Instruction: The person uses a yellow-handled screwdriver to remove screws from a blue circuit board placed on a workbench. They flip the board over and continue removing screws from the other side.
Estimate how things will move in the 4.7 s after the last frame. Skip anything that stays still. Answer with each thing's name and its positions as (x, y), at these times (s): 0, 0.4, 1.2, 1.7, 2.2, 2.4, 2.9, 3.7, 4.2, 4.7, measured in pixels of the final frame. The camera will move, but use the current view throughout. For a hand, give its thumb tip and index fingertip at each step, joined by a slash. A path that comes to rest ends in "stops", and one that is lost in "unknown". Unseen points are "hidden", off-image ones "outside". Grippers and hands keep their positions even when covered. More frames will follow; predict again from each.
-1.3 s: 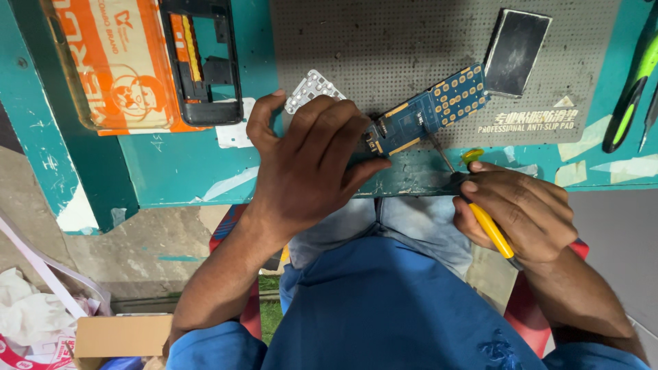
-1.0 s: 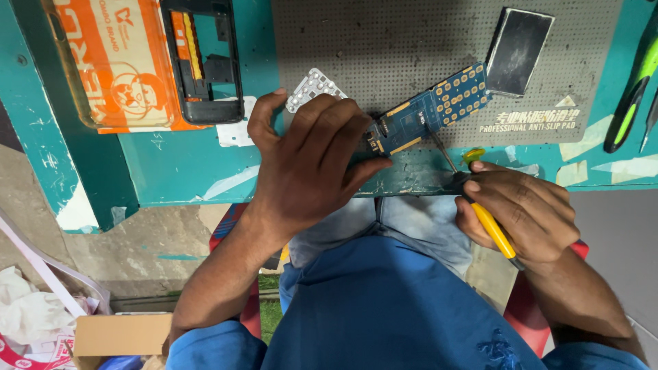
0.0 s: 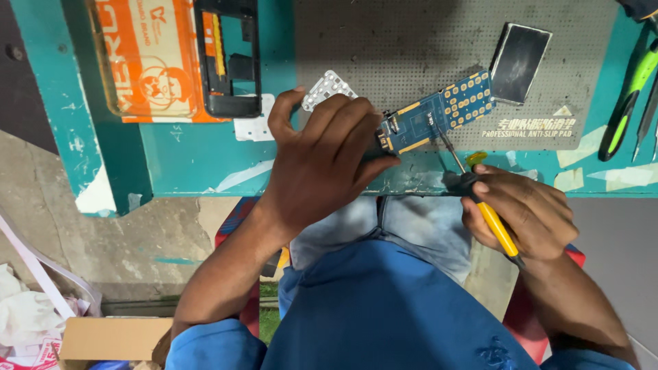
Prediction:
blue circuit board: (435, 113) (434, 119) (436, 116) (434, 118) (434, 118) (434, 118) (441, 115) (425, 105) stops
yellow-handled screwdriver-like tool: (485, 210) (487, 209) (490, 208) (492, 205) (499, 205) (501, 205) (511, 204) (518, 206) (503, 205) (497, 208)
left hand: (394, 163)/(372, 120) (392, 158)/(374, 119) (372, 142)/(378, 130) (358, 127)/(369, 109) (336, 132)/(360, 111) (323, 125)/(341, 101) (395, 168)/(386, 122) (387, 151)/(383, 105) (388, 162)/(385, 107) (383, 164)/(381, 109)
right hand: (465, 191)/(481, 185) (464, 191)/(482, 183) (467, 191)/(485, 183) (469, 190)/(489, 183) (476, 190)/(496, 178) (476, 190)/(496, 178) (493, 187)/(507, 179) (500, 195)/(515, 181) (485, 192)/(501, 183) (480, 195)/(495, 185)

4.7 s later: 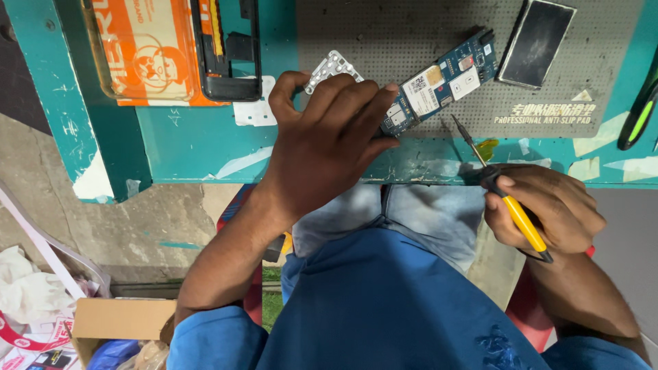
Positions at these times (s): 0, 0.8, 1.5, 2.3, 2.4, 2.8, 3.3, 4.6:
blue circuit board: (437, 84) (436, 101) (431, 90) (433, 102) (433, 101) (436, 98) (435, 97) (380, 96)
yellow-handled screwdriver-like tool: (507, 199) (536, 193) (551, 189) (482, 192) (483, 191) (478, 193) (524, 192) (568, 87)
left hand: (389, 151)/(388, 92) (377, 146)/(390, 88) (397, 152)/(387, 75) (383, 136)/(377, 116) (387, 139)/(376, 115) (388, 152)/(370, 125) (392, 149)/(371, 125) (370, 98)/(399, 84)
right hand: (489, 186)/(506, 175) (516, 178)/(533, 170) (531, 185)/(551, 169) (452, 172)/(470, 163) (453, 173)/(472, 164) (455, 179)/(472, 170) (502, 186)/(516, 169) (562, 72)/(563, 63)

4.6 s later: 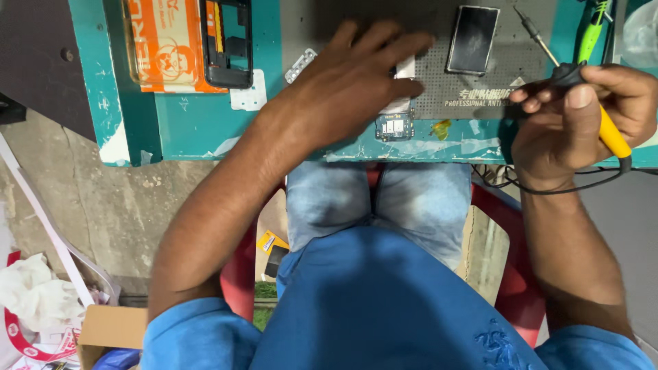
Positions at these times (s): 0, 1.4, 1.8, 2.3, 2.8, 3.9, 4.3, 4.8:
blue circuit board: (398, 90) (413, 134) (423, 137) (430, 120) (427, 121) stops
yellow-handled screwdriver-like tool: (589, 104) (518, 189) (522, 193) (518, 176) stops
left hand: (387, 92)/(419, 80) (411, 147)/(435, 75) (415, 151)/(468, 79) (430, 133)/(478, 69) (429, 131)/(474, 69) (427, 132)/(474, 69) (426, 130)/(470, 72) (428, 130)/(468, 72)
right hand: (587, 88)/(587, 78) (491, 172)/(519, 164) (491, 180)/(525, 168) (490, 158)/(517, 148) stops

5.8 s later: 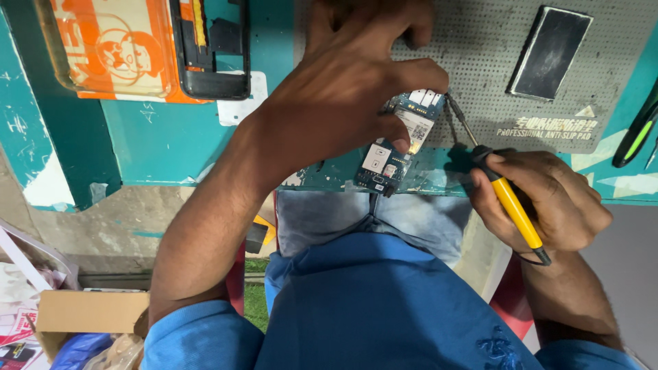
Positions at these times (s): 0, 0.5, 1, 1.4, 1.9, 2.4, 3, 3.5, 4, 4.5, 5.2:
left hand: (408, 145)/(440, 93) (408, 149)/(427, 92) (406, 152)/(430, 92) (406, 151)/(431, 93) (404, 150)/(431, 93) (407, 150)/(434, 91) (402, 158)/(439, 93) (405, 157)/(444, 92) (404, 152)/(443, 87) (408, 158)/(447, 93) (405, 143)/(444, 81)

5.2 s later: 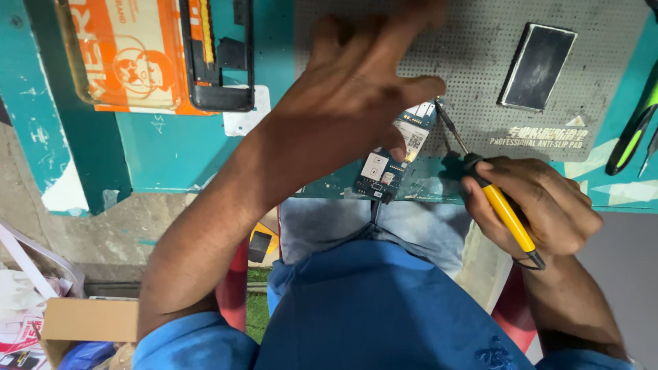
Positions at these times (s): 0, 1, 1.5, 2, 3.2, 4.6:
left hand: (401, 149)/(437, 90) (408, 131)/(441, 95) (418, 134)/(428, 95) (439, 108)/(426, 85) (404, 134)/(416, 89) (407, 133)/(406, 91)
right hand: (465, 175)/(488, 163) (471, 182)/(494, 170) (471, 183)/(494, 169) (467, 184)/(490, 171) (465, 186)/(489, 171) (468, 187)/(491, 178)

